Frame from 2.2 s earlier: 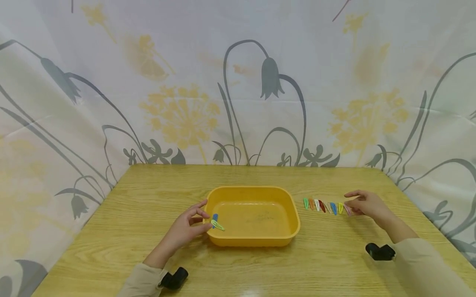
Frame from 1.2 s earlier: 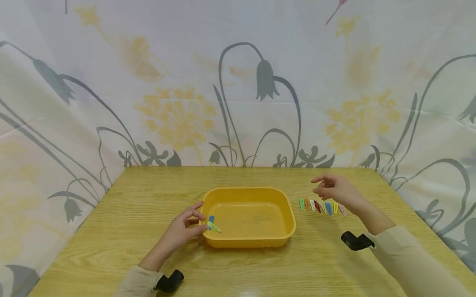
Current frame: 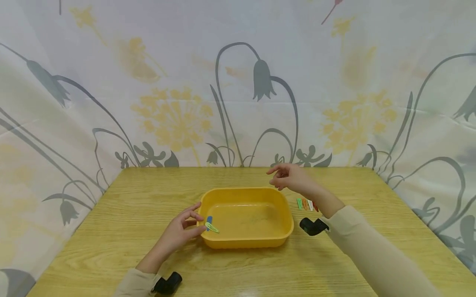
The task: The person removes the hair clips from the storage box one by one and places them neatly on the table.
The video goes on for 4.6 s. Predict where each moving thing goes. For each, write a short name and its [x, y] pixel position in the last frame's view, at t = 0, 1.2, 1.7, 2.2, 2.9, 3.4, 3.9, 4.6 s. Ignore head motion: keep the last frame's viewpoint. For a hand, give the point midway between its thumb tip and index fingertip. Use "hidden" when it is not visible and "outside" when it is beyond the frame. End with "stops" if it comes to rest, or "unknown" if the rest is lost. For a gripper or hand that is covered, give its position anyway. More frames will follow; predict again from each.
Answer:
light green hair clip: [212, 228] [212, 228] [212, 228] [214, 226] [232, 220] [232, 221] [233, 211] [242, 200]
right hand: [270, 178] [220, 202] [214, 222] [220, 225] [234, 221] [236, 219] [236, 209] [243, 199]

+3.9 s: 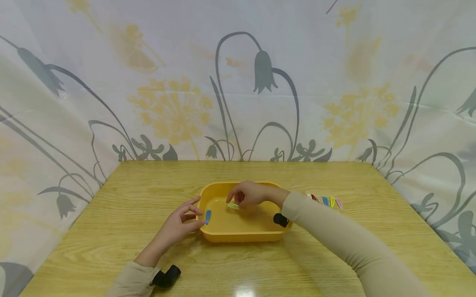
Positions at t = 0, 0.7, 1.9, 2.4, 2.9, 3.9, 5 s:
light green hair clip: [233, 206] [242, 195] [273, 189] [286, 189] [300, 193] [334, 196] [346, 203]
right hand: [236, 204] [243, 194] [274, 187] [287, 188] [301, 192] [335, 194] [346, 203]

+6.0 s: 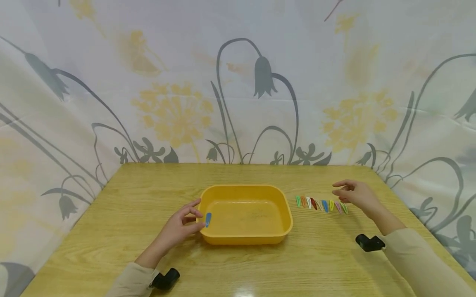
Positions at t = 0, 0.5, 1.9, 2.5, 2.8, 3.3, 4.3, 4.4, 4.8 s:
blue hair clip: [208, 219] [208, 219] [208, 219] [208, 219] [208, 219] [208, 219] [230, 217] stops
right hand: [333, 188] [316, 182] [255, 173] [230, 187] [223, 195] [213, 212] [234, 212] [234, 213] [231, 216]

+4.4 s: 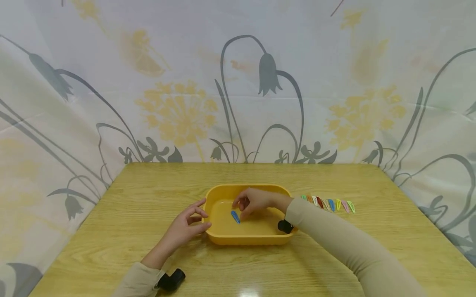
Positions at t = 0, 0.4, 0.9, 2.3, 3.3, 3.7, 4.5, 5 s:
blue hair clip: [235, 216] [235, 216] [235, 215] [238, 201] [269, 190] [284, 192] [319, 190] [337, 195]
right hand: [239, 212] [236, 216] [235, 212] [242, 200] [271, 190] [286, 190] [319, 189] [337, 193]

